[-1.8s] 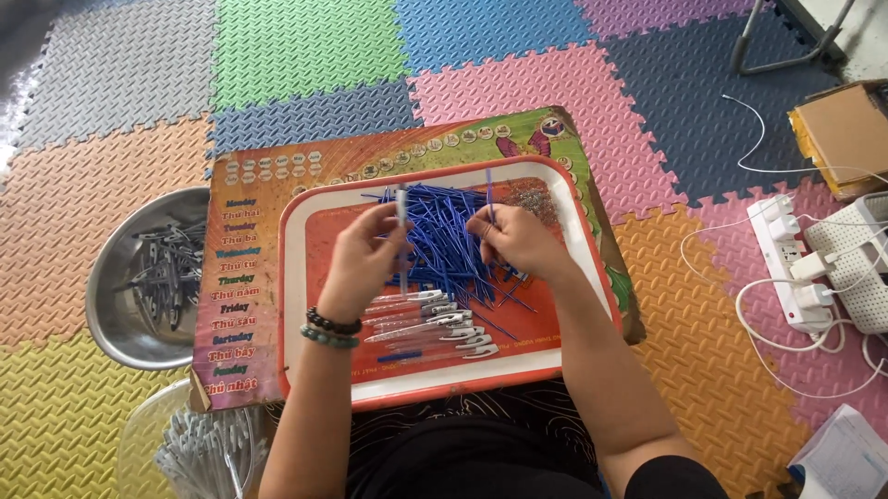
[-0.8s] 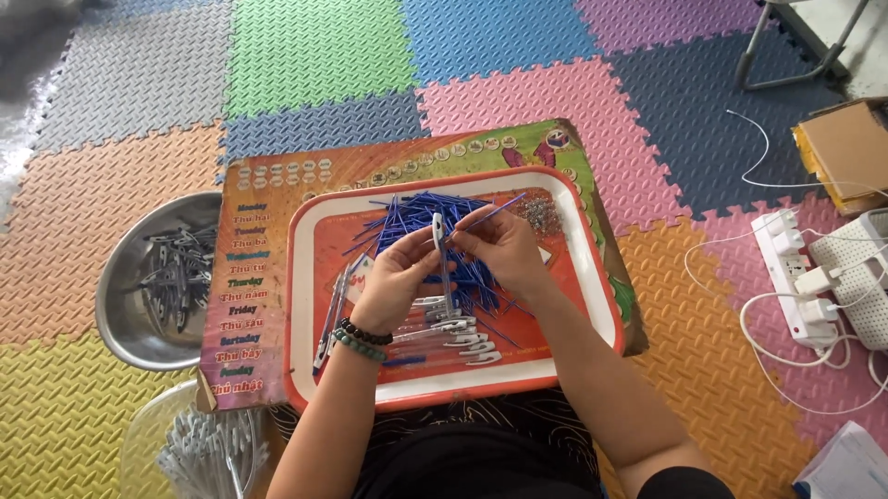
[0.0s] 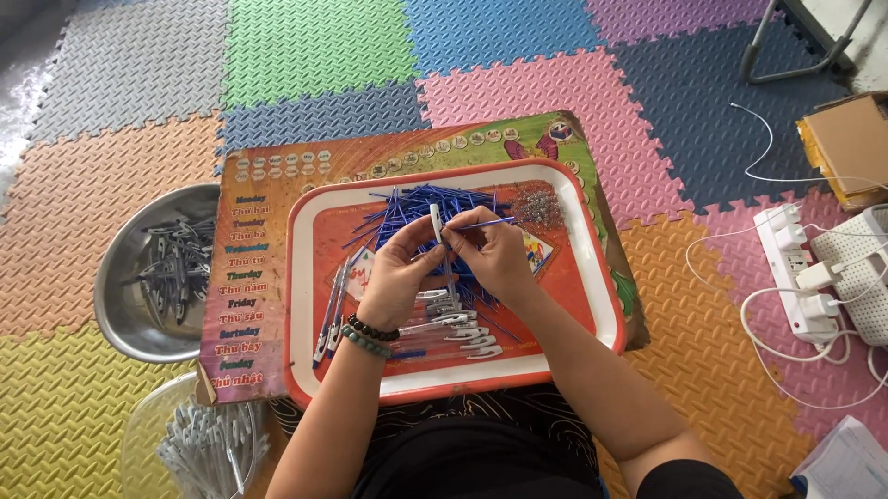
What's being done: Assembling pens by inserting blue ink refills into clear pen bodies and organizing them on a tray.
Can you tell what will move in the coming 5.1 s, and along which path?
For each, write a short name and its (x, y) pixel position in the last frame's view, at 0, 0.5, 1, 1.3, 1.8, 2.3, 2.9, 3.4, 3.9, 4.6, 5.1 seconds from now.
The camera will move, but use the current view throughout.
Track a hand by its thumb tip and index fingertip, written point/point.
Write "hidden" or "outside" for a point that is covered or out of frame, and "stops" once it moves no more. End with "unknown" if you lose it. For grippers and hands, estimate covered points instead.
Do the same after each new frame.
thin blue ink refill: (481, 223) (510, 211) (492, 222) (486, 223) (485, 225) (484, 221) (583, 166) (583, 170) (562, 166) (534, 173) (522, 186)
clear pen with white clip: (443, 251) (460, 275) (449, 286) (440, 288) (413, 269) (419, 280) (417, 277) (394, 297) stops
clear pen with white clip: (339, 304) (339, 304) hidden hidden hidden hidden hidden hidden (341, 290) (349, 254) (362, 258)
clear pen with white clip: (327, 316) (327, 316) hidden hidden hidden hidden hidden hidden (333, 305) (359, 243) (387, 243)
left hand: (439, 246)/(432, 218) (459, 275)/(462, 245) (447, 277)/(450, 229) (438, 267)/(444, 235) (418, 247)/(438, 237) (424, 255)/(440, 238) (429, 280)/(432, 264) (403, 277)/(402, 262) (348, 287)/(335, 274) (386, 253)/(398, 253) (368, 247)/(329, 232)
right hand: (444, 233)/(449, 228) (469, 210)/(469, 221) (472, 231)/(474, 234) (468, 228)/(463, 227) (464, 228)/(456, 221) (478, 216)/(465, 219) (569, 170)/(565, 173) (576, 174)/(568, 181) (554, 174)/(545, 184) (525, 183)/(515, 195) (499, 202)/(499, 198)

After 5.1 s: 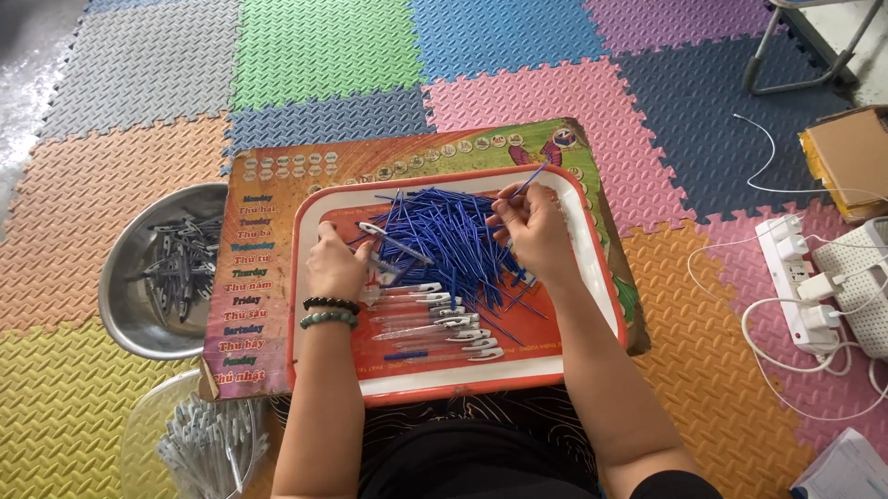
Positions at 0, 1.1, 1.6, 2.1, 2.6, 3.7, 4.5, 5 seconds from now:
thin blue ink refill: (524, 187) (491, 222) (484, 231) (507, 209) (523, 214) (508, 224) (509, 223) (557, 178)
clear pen with white clip: (365, 256) (443, 254) (442, 254) (456, 270) (458, 286) (407, 273) (409, 279) (433, 309)
left hand: (371, 246)/(333, 230) (435, 251)/(438, 221) (436, 248)/(437, 218) (453, 268)/(463, 240) (456, 281)/(468, 253) (414, 252)/(432, 241) (417, 256)/(432, 246) (438, 295)/(444, 244)
right hand: (502, 202)/(502, 199) (448, 233)/(457, 230) (441, 235)/(453, 233) (471, 211)/(466, 218) (483, 202)/(471, 207) (468, 222)/(465, 225) (478, 219)/(467, 224) (541, 181)/(541, 184)

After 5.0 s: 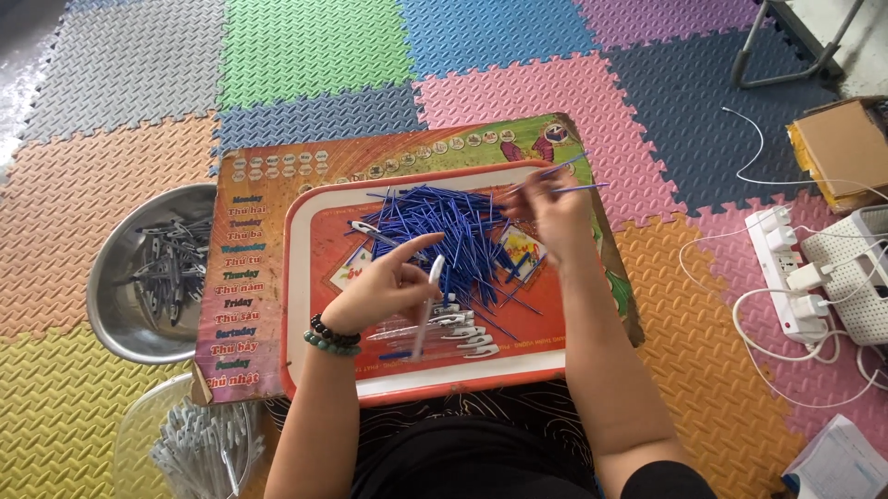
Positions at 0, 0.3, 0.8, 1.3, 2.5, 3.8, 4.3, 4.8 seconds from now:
thin blue ink refill: (549, 171) (578, 165) (512, 196) (518, 187) (484, 216) (505, 206) (519, 204) (479, 232)
clear pen with white clip: (427, 305) (424, 320) (414, 321) stops
clear pen with white clip: (386, 240) (386, 240) (386, 241) (371, 239) (435, 256) (443, 273) (435, 283) (416, 262)
left hand: (431, 291)/(436, 240) (429, 308)/(433, 268) (396, 241)/(401, 233) (366, 222)/(337, 201) (425, 249)/(428, 212) (441, 269)/(452, 241) (433, 275)/(445, 241) (419, 248)/(434, 237)
right hand: (533, 173)/(533, 177) (559, 173)/(559, 181) (482, 215)/(484, 236) (492, 206)/(498, 197) (437, 235)/(448, 227) (461, 206)/(465, 217) (486, 201)/(476, 208) (448, 223)/(441, 246)

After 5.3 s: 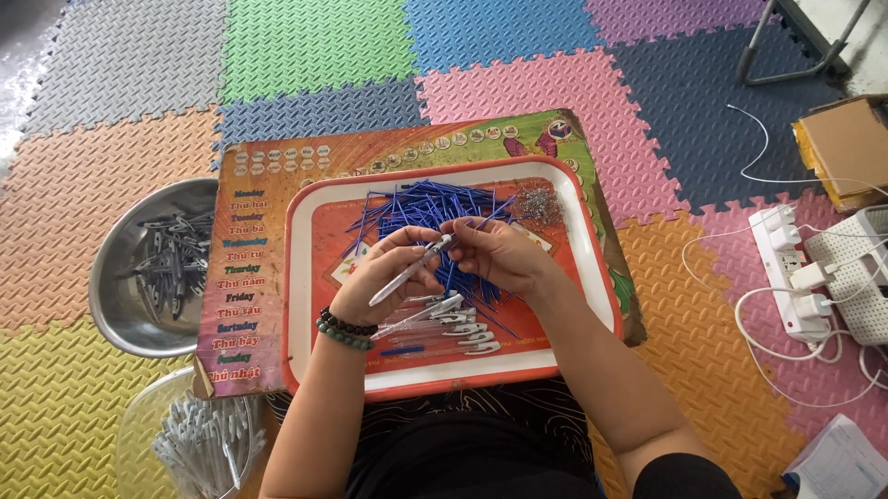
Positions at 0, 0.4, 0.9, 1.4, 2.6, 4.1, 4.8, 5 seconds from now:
thin blue ink refill: (487, 220) (499, 212) (522, 200) (522, 178) (578, 167) (640, 248) (759, 304) (761, 312)
bunch of empty clear pen barrels: (433, 322) (433, 322) (433, 322) (432, 315) (370, 219) (239, 326) hidden hidden
handful of pens with blue refills: hidden hidden hidden hidden hidden hidden (242, 194) (224, 192)
left hand: (417, 249)/(433, 232) (414, 246)/(431, 231) (410, 247)/(414, 211) (448, 348)/(420, 269) (394, 226)/(384, 210) (252, 331)/(212, 318) (265, 199)/(236, 215) (239, 193)/(210, 205)
right hand: (461, 221)/(448, 226) (474, 210)/(462, 217) (494, 196)/(482, 212) (496, 188)/(487, 208) (558, 173)/(546, 184) (611, 258)/(625, 249) (720, 304)/(728, 295) (724, 308)/(732, 299)

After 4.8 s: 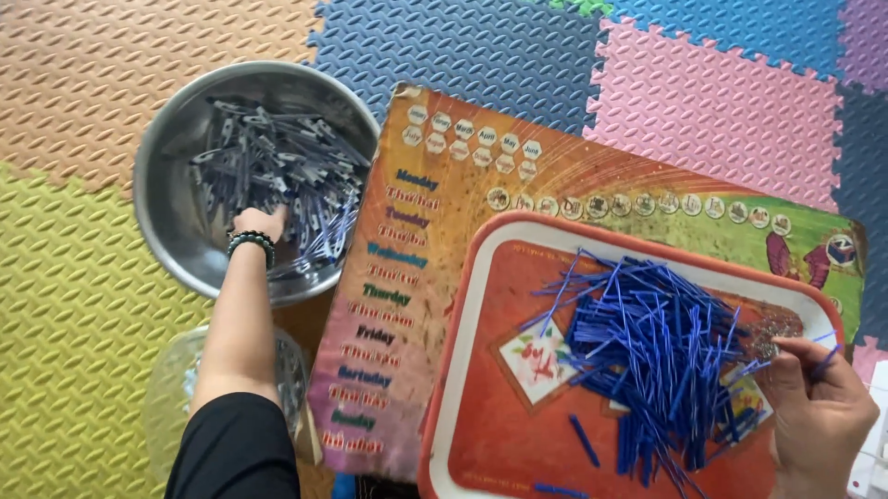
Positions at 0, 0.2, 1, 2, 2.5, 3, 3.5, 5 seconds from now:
thin blue ink refill: (824, 363) (826, 372) (840, 370) (592, 214) (584, 182) (553, 179) hidden (525, 240)
handful of pens with blue refills: (264, 202) (246, 199) (257, 197) (306, 290) (333, 300) (345, 315) (373, 317) (373, 317)
left hand: (287, 207)/(257, 222) (260, 201)/(231, 212) (282, 218)/(261, 216) (344, 286)/(313, 267) (329, 284)/(352, 272) (323, 282)/(357, 289) (313, 250)/(354, 227) (462, 263)/(456, 222)
right hand: (777, 358)/(786, 348) (783, 364)/(791, 352) (799, 351)/(802, 356) (620, 206)/(627, 207) (589, 194)/(598, 196) (557, 165)/(561, 169) (541, 216)/(540, 206) (475, 250)/(490, 243)

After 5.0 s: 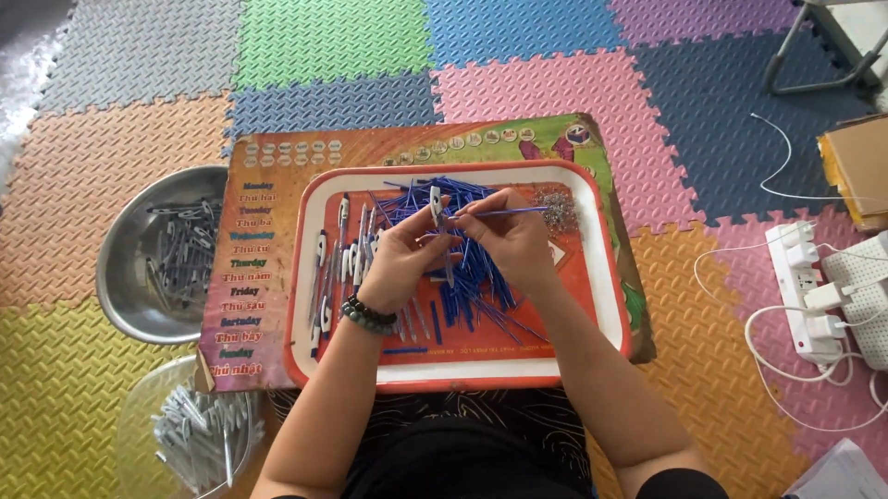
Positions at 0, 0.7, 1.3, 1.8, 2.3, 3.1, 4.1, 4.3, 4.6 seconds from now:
thin blue ink refill: (505, 211) (500, 220) (489, 235) (524, 200) (569, 189) hidden (567, 166) (579, 166) (577, 173)
clear pen with white clip: (443, 236) (450, 237) (452, 236) (461, 262) (456, 277) (427, 262) (459, 296) (477, 321) (482, 343)
left hand: (446, 237)/(441, 199) (453, 245)/(443, 202) (451, 241)/(437, 201) (464, 265)/(462, 225) (456, 283)/(467, 248) (433, 238)/(445, 223) (470, 295)/(475, 252) (492, 328)/(486, 303) (432, 286)/(425, 281)
right hand: (457, 220)/(471, 214) (450, 221)/(465, 217) (451, 222)/(461, 225) (470, 201)/(474, 209) (529, 167)/(519, 178) (480, 199)/(454, 214) (548, 167)/(550, 171) (559, 174)/(570, 183) (561, 180)/(571, 190)

